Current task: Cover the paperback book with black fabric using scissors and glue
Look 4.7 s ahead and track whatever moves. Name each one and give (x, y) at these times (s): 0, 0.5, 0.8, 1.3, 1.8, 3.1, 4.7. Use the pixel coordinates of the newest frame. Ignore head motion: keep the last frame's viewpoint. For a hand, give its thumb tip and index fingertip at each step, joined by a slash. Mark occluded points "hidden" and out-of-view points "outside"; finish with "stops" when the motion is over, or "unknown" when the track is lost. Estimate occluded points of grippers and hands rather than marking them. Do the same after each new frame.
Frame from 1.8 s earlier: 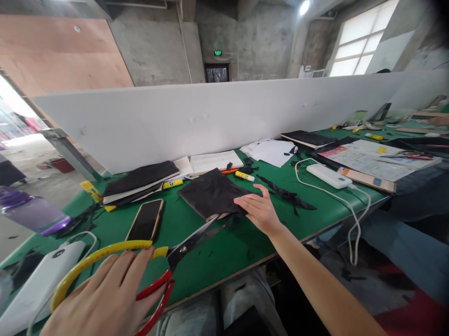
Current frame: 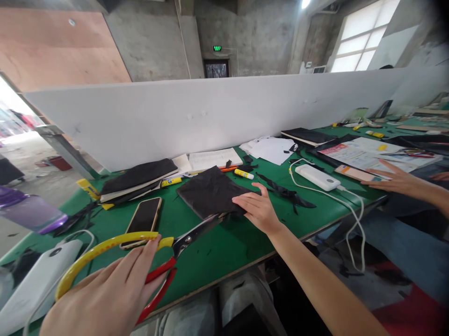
scissors with yellow and red handles: (175, 248) (173, 249) (171, 247) (174, 247) (176, 248) (158, 263) hidden
right hand: (243, 208)/(232, 202) (244, 207)/(232, 202) (243, 208)/(233, 202) (243, 208)/(233, 202) (243, 207)/(232, 201) (244, 205)/(232, 202) (235, 213)/(225, 211)

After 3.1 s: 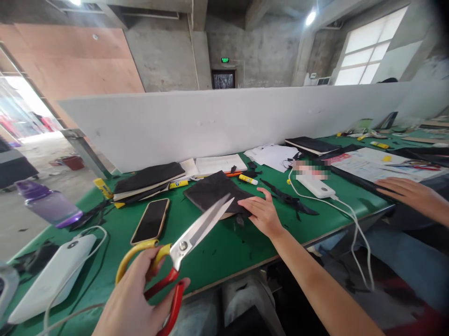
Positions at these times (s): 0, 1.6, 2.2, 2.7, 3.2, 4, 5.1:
scissors with yellow and red handles: (171, 256) hidden hidden (167, 258) (164, 261) (177, 251) (180, 249)
right hand: (249, 208)/(238, 204) (241, 215)/(232, 213) stops

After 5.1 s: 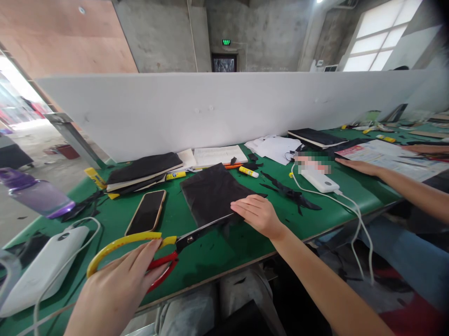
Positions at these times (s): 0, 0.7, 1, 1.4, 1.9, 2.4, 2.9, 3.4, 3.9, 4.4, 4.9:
scissors with yellow and red handles: (175, 245) (176, 247) (176, 247) (178, 272) (173, 265) (168, 259) (164, 253) (165, 248) stops
left hand: (156, 267)/(160, 251) (165, 265)/(160, 245) (166, 261)/(159, 245) (167, 288)/(159, 267) unknown

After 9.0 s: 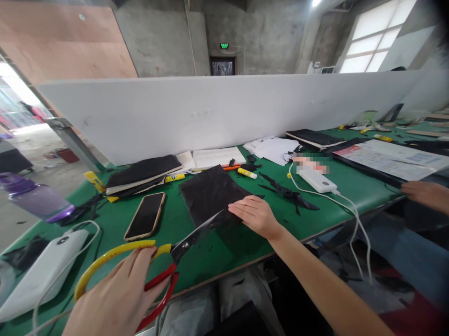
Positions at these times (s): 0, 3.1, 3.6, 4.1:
scissors with yellow and red handles: hidden hidden (152, 270) (158, 257)

